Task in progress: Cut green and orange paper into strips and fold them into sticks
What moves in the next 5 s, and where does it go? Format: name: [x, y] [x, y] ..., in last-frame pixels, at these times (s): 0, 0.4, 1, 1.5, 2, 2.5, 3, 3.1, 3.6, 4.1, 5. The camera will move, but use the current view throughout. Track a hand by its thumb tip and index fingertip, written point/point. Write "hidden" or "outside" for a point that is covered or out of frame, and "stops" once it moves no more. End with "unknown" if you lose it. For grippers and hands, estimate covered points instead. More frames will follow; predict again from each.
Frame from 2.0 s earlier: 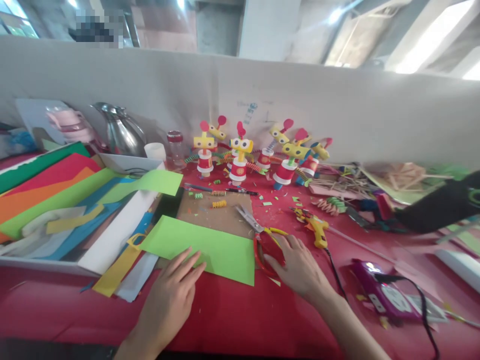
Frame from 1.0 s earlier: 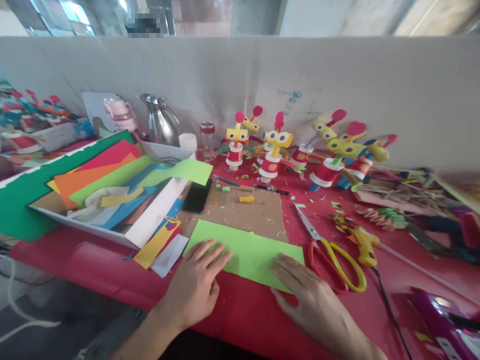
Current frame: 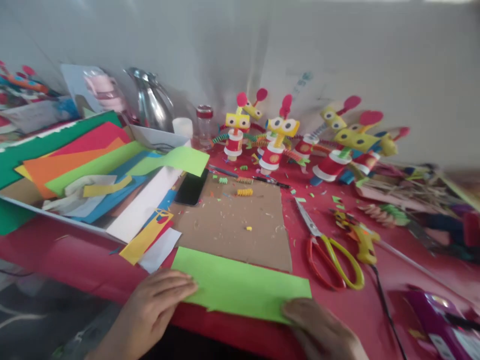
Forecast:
light green paper sheet: [240, 287] [240, 275] [241, 276] [242, 278] [241, 276] [238, 276] [245, 279] [245, 280] [264, 255] [257, 206] [243, 234]
left hand: [180, 291]/[201, 285] [196, 262]/[200, 242] [197, 261]/[197, 244] [188, 266]/[194, 260] [208, 296]/[221, 266] [223, 325]/[230, 280] [218, 285]/[218, 276] [216, 276]/[227, 268] [247, 268]/[244, 272] [261, 206]/[249, 194] [243, 185]/[238, 186]

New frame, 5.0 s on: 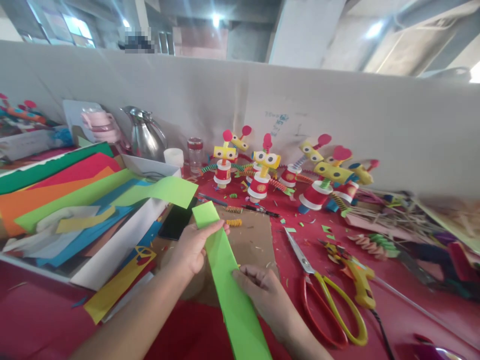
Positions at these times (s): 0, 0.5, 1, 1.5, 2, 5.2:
light green paper sheet: [227, 278] [228, 277] [220, 269] [218, 242] [209, 249] [184, 201]
red and yellow scissors: [316, 280] [316, 280] [316, 280] [316, 280] [316, 280] [277, 255]
left hand: [228, 220]/[224, 220] [218, 215]/[219, 214] [217, 213]/[214, 213] [225, 222]/[224, 217] [181, 195]/[183, 192] [188, 199]/[179, 195]
right hand: [232, 269]/[237, 289] [234, 267]/[240, 289] [228, 274]/[229, 292] [234, 266]/[233, 285] [238, 280]/[250, 297] [280, 273]/[265, 254]

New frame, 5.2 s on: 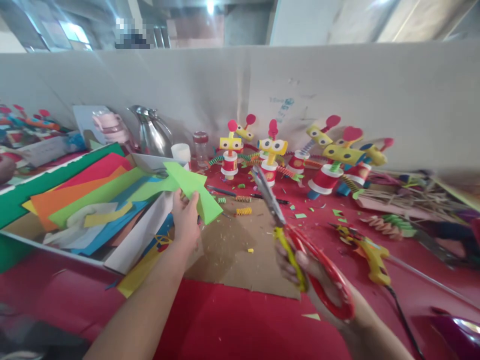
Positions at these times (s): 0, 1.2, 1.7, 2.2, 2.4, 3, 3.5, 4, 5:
light green paper sheet: [195, 192] [204, 191] [208, 189] [204, 189] [202, 187] [208, 188] [213, 190] [217, 201] [221, 205]
red and yellow scissors: [289, 234] [260, 262] [265, 259] stops
left hand: [199, 190]/[190, 187] [210, 190]/[200, 185] [222, 198]/[208, 187] [219, 199]/[206, 186] [217, 199]/[205, 185] [225, 204]/[214, 188] [221, 200]/[216, 185] [222, 204]/[222, 195] [228, 205]/[228, 198]
right hand: [293, 249]/[277, 235] [265, 250]/[240, 260] [276, 244]/[247, 257] [277, 245]/[248, 261] [277, 245]/[246, 259] [280, 242]/[249, 259] [280, 242]/[247, 252] [277, 245]/[244, 259] [284, 246]/[249, 274]

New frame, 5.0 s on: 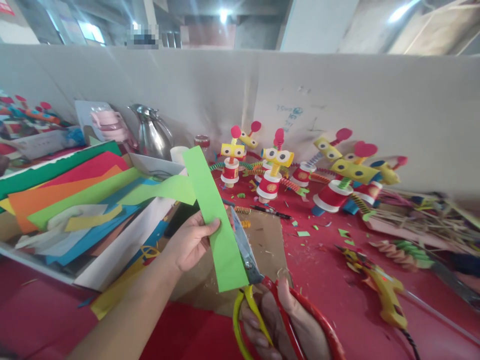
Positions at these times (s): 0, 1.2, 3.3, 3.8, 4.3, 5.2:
light green paper sheet: [216, 220] [217, 232] [219, 249] [211, 239] [240, 274] [230, 256]
red and yellow scissors: [259, 287] [252, 284] hidden [259, 288] [282, 276] [279, 273]
left hand: [224, 220]/[225, 213] [222, 219]/[225, 217] [223, 217]/[225, 218] [204, 205]/[207, 204] [230, 240]/[241, 246] [227, 218]/[222, 203]
right hand: [286, 277]/[243, 307] [276, 277]/[244, 310] unknown

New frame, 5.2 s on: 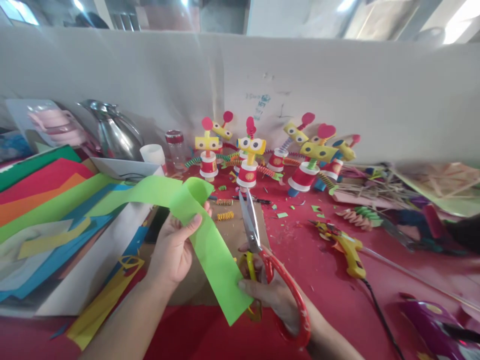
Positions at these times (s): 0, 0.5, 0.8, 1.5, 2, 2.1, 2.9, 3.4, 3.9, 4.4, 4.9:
light green paper sheet: [211, 250] [208, 233] [200, 222] [173, 202] [167, 204] [168, 204] [180, 210] [179, 208] [168, 208] stops
red and yellow scissors: [259, 256] [263, 255] [263, 253] [242, 276] [233, 289] [233, 288] [237, 282] [242, 276] [231, 284] [236, 284] [238, 283]
left hand: [203, 214]/[198, 199] [220, 227]/[211, 204] [225, 235]/[222, 217] [187, 208]/[185, 205] [181, 204]/[178, 203] [183, 204]/[180, 203] [199, 219]/[192, 210] [195, 217]/[188, 207] [183, 208]/[177, 202] stops
right hand: [239, 281]/[240, 253] [241, 271]/[244, 248] [241, 268]/[243, 250] [247, 271]/[223, 275] [244, 280]/[209, 306] [243, 276]/[206, 306] [255, 266]/[217, 292] [261, 264]/[224, 285] [253, 269]/[214, 302] [254, 271]/[218, 296] [256, 271]/[223, 294]

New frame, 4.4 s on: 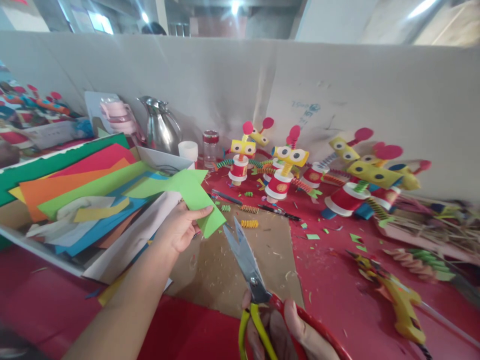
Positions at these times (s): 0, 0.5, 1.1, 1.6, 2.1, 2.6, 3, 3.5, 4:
light green paper sheet: [201, 204] [201, 204] [201, 203] [213, 209] [226, 221] [233, 227] [233, 236] [233, 238] [235, 243]
red and yellow scissors: [263, 301] [264, 301] [264, 302] [267, 298] [275, 295] [275, 293] [272, 293] [274, 293] [276, 292]
left hand: [215, 208]/[208, 201] [216, 208]/[209, 199] [214, 208]/[209, 200] [230, 221]/[226, 214] [245, 236]/[240, 229] [252, 244]/[246, 236] [236, 217]/[235, 215] [235, 220]/[234, 217] [244, 227]/[241, 224]
right hand: [288, 294]/[241, 307] [290, 295]/[245, 307] [292, 295]/[244, 311] [294, 289]/[244, 299] [296, 283]/[251, 291] [297, 282]/[251, 294] [304, 285]/[250, 297] [301, 287]/[251, 293] [306, 288]/[251, 299]

